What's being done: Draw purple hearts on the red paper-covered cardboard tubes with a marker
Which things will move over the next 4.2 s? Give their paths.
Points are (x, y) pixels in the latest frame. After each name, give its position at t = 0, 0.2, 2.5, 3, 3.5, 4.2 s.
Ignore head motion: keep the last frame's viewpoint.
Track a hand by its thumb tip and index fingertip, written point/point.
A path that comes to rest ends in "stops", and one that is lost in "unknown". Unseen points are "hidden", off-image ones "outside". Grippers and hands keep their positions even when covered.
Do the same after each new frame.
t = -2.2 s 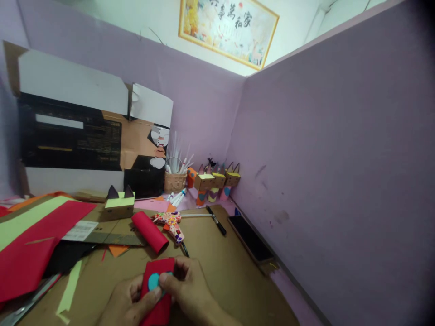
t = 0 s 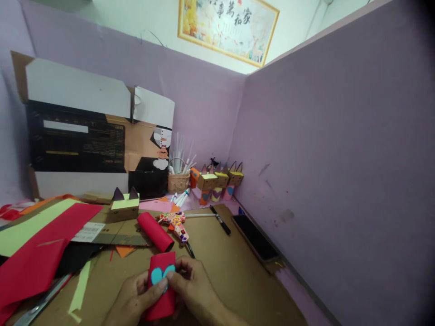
red paper-covered tube with blue heart: (162, 284) (162, 284) hidden hidden (159, 271) (155, 277)
right hand: (164, 271)/(164, 274) (163, 270)/(164, 273) (179, 207)/(181, 204) (184, 195)/(184, 198) (183, 203)/(184, 200) (202, 232)/(202, 238)

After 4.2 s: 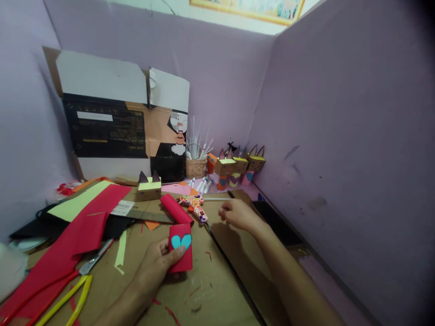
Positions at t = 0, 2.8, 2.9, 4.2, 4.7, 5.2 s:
red paper-covered tube with blue heart: (180, 248) hidden hidden (168, 249) stops
white marker with purple tip: hidden (208, 245) (207, 249) (183, 277) (224, 262) (188, 233)
small white marker cap: hidden (191, 216) (189, 220) hidden (135, 232) (135, 232)
right hand: (221, 213)/(221, 219) (198, 223)/(195, 230) (195, 229)/(190, 237) (176, 271)/(190, 293) (219, 244)/(214, 258) (171, 245)/(181, 241)

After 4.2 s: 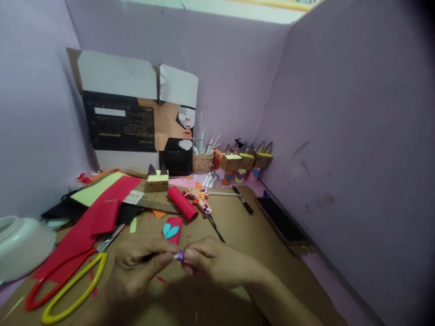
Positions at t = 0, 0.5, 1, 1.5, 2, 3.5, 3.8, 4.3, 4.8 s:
red paper-covered tube with blue heart: (172, 233) (172, 233) (170, 234) (195, 227) (194, 231) (195, 234) (193, 236) (189, 233) (189, 233)
white marker with purple tip: (185, 257) (223, 247) (191, 222) (215, 226) (217, 228) (219, 226) (217, 228) (221, 225) (222, 225)
left hand: (176, 253)/(182, 258) (142, 218)/(144, 215) unknown
right hand: (179, 251)/(191, 271) (218, 231)/(213, 243) (175, 232)/(184, 229) (196, 222)/(202, 221) (198, 225)/(209, 229) (200, 230)/(214, 232) (199, 231)/(212, 233) (218, 209)/(210, 215) (220, 208)/(220, 208)

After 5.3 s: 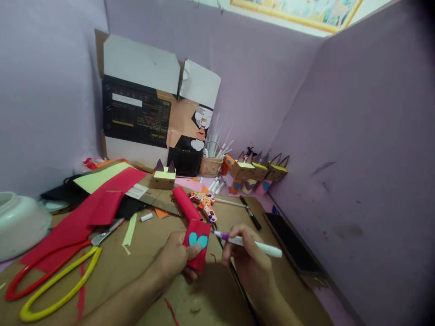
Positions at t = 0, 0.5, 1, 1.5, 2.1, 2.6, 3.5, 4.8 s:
red paper-covered tube with blue heart: (197, 244) (196, 247) (199, 250) (200, 253) (200, 252) (200, 251) (199, 250) (198, 245)
white marker with purple tip: (247, 244) (235, 242) (234, 251) (226, 255) (224, 255) (225, 249) (229, 243) (225, 247)
left hand: (210, 242)/(201, 249) (211, 243)/(202, 249) (213, 244)/(209, 258) (209, 252)/(209, 264) (207, 255)/(208, 265) (211, 250)/(207, 264) (216, 243)/(211, 254) (215, 240)/(206, 251)
right hand: (240, 230)/(229, 235) (211, 235)/(212, 237) (208, 241)/(210, 251) (203, 248)/(205, 254) (201, 249)/(203, 255) (202, 243)/(205, 250) (207, 235)/(208, 244) (207, 238)/(208, 246)

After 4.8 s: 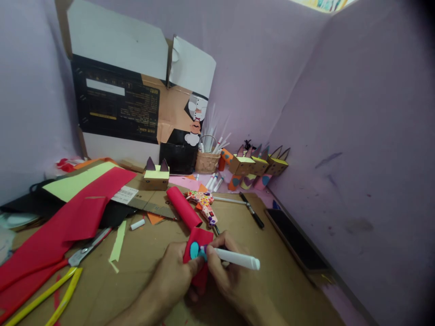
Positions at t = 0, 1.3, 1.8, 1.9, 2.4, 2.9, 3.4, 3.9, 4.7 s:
white marker with purple tip: (230, 257) (236, 247) (230, 248) (233, 246) (235, 243) (241, 244) (232, 250) (235, 247) (232, 244)
left hand: (219, 250)/(208, 260) (213, 252)/(206, 259) (212, 253)/(205, 262) (211, 254)/(205, 260) (211, 255)/(203, 263) (212, 254)/(205, 261) (213, 253)/(204, 263) (210, 255)/(204, 262) (214, 255)/(205, 262)
right hand: (209, 248)/(211, 256) (214, 240)/(216, 251) (212, 244)/(213, 252) (213, 242)/(213, 249) (215, 238)/(216, 247) (219, 238)/(220, 249) (212, 246)/(214, 252) (214, 242)/(218, 252) (207, 252)/(216, 235)

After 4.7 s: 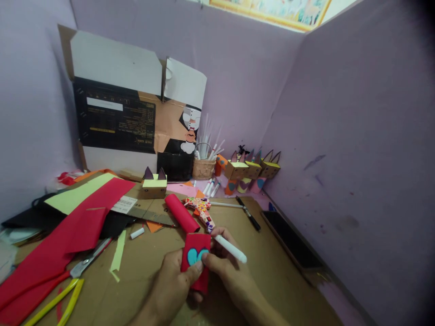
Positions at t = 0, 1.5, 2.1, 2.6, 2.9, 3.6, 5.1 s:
red paper-covered tube with blue heart: (196, 262) (197, 274) (192, 284) stops
white marker with purple tip: (228, 246) (224, 245) (257, 261) (230, 312) (226, 311) (223, 310) (228, 314)
left hand: (212, 258)/(204, 266) (205, 262)/(204, 258) (197, 273)/(194, 274) stops
right hand: (204, 255)/(213, 239) (205, 269)/(212, 242) (249, 249)/(225, 244) (207, 299)/(201, 300) (203, 300)/(200, 300) (202, 301)/(199, 303) (206, 308)/(205, 319)

